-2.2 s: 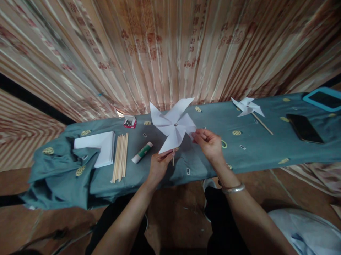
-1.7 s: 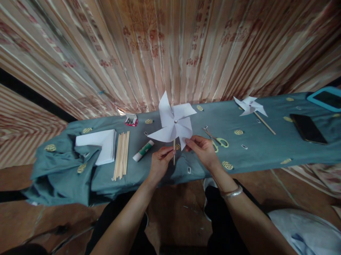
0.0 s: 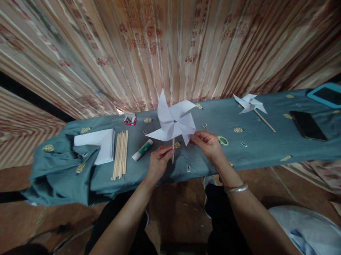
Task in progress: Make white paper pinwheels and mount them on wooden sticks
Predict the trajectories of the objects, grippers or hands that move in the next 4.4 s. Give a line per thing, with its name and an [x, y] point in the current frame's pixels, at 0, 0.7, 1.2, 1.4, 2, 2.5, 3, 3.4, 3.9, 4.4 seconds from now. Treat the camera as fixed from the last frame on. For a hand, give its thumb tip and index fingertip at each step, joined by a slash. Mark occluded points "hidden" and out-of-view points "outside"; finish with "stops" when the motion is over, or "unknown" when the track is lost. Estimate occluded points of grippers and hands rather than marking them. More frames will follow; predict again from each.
right hand: [190, 136]/[191, 140] [180, 145]/[179, 149] [199, 125]/[198, 119] [198, 127]/[196, 123] [191, 137]/[192, 137] [183, 142]/[183, 148] [182, 146]/[181, 152] [208, 126]/[211, 125] [200, 132]/[200, 135] [187, 141]/[191, 145]

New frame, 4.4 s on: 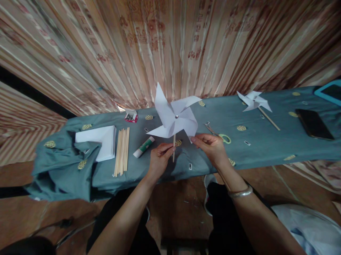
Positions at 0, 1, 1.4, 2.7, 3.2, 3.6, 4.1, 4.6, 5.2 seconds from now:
white paper pinwheel on wooden stick: [176, 118] [177, 119] [184, 122] [180, 120] [181, 120] [171, 114] [183, 119] [187, 122] [183, 119]
left hand: [176, 148]/[176, 146] [176, 149]/[178, 147] [181, 152]/[182, 151] [178, 150]/[178, 146] [178, 150]/[180, 148] [178, 145]/[179, 142] [185, 151]/[184, 148] [185, 154]/[185, 150] [183, 151]/[182, 148]
right hand: [189, 139]/[193, 142] [182, 143]/[183, 150] [204, 127]/[205, 119] [184, 144]/[180, 145] [179, 148]/[177, 151] [177, 151]/[176, 151] [213, 127]/[209, 126] [209, 127]/[208, 124] [199, 133]/[199, 134]

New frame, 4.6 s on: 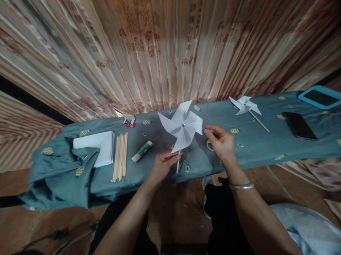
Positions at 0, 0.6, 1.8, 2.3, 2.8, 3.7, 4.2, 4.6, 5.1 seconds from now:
white paper pinwheel on wooden stick: [183, 126] [180, 124] [180, 123] [185, 127] [180, 124] [178, 123] [173, 121] [164, 118] [207, 109]
left hand: [183, 157]/[182, 153] [180, 155]/[179, 151] [180, 154]/[180, 154] [182, 157]/[182, 155] [179, 154]/[179, 152] [178, 154]/[178, 151] [178, 152]/[178, 150] [174, 149]/[174, 146] [184, 156]/[182, 149]
right hand: [204, 131]/[203, 128] [195, 137]/[195, 137] [183, 146]/[183, 151] [203, 131]/[203, 119] [196, 135]/[193, 133] [183, 145]/[182, 152] [177, 151]/[177, 154] [173, 163]/[174, 164] [212, 149]/[212, 152]

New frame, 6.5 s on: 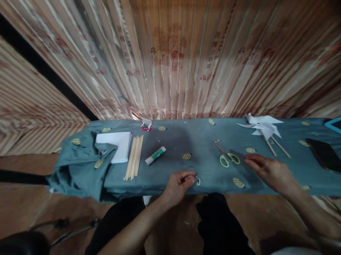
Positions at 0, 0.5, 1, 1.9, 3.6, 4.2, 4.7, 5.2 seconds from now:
square white paper sheet: [119, 142] [119, 142] [119, 142] [118, 145] [96, 151] [115, 146] stops
left hand: [198, 179]/[197, 176] [192, 197]/[190, 204] [192, 226]/[193, 225] [190, 229]/[189, 226] unknown

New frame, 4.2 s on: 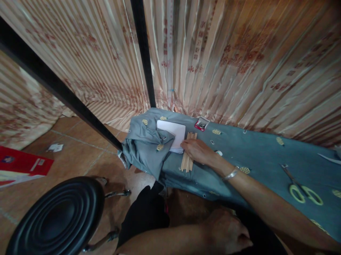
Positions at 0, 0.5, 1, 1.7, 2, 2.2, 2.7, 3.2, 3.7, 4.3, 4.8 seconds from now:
square white paper sheet: [175, 133] [177, 135] [177, 135] [178, 134] [180, 131] [205, 132] [255, 171] [254, 169] [253, 170] [254, 169] [264, 170]
left hand: [253, 248]/[247, 244] [252, 249]/[247, 243] [253, 246]/[246, 243] [254, 244]/[247, 242] [252, 240]/[246, 238] [249, 228]/[246, 228] [241, 201]/[250, 188] [242, 201]/[256, 197] [241, 203]/[254, 201] [245, 197]/[251, 181] [249, 179]/[249, 175]
right hand: [185, 148]/[184, 151] [181, 153]/[181, 155] [184, 146]/[183, 149] [183, 146]/[183, 148] [189, 138]/[188, 139] [222, 132]/[219, 133] [259, 201]/[250, 193] [266, 197]/[262, 192] [271, 189]/[267, 188] [260, 206]/[256, 188] [282, 188]/[273, 183]

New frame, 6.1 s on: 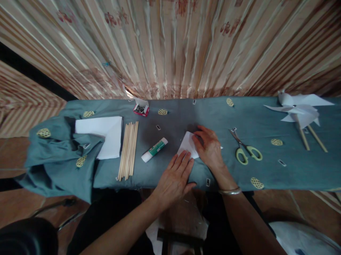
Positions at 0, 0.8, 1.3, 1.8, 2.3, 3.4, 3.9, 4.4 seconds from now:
square white paper sheet: [188, 145] [191, 145] [196, 146] [196, 146] [193, 149] [201, 172] [204, 171] [207, 171]
left hand: [197, 186]/[194, 161] [197, 186]/[193, 160] [196, 185]/[192, 160] [193, 184]/[190, 161] [173, 194]/[176, 175] [191, 185]/[197, 173] [199, 185]/[202, 175] [192, 185]/[199, 166]
right hand: [195, 136]/[192, 134] [193, 151]/[196, 135] [222, 146]/[232, 132] [206, 164]/[196, 155] [204, 165]/[196, 154] [215, 184]/[210, 170] [218, 193]/[206, 176] [218, 181]/[224, 158]

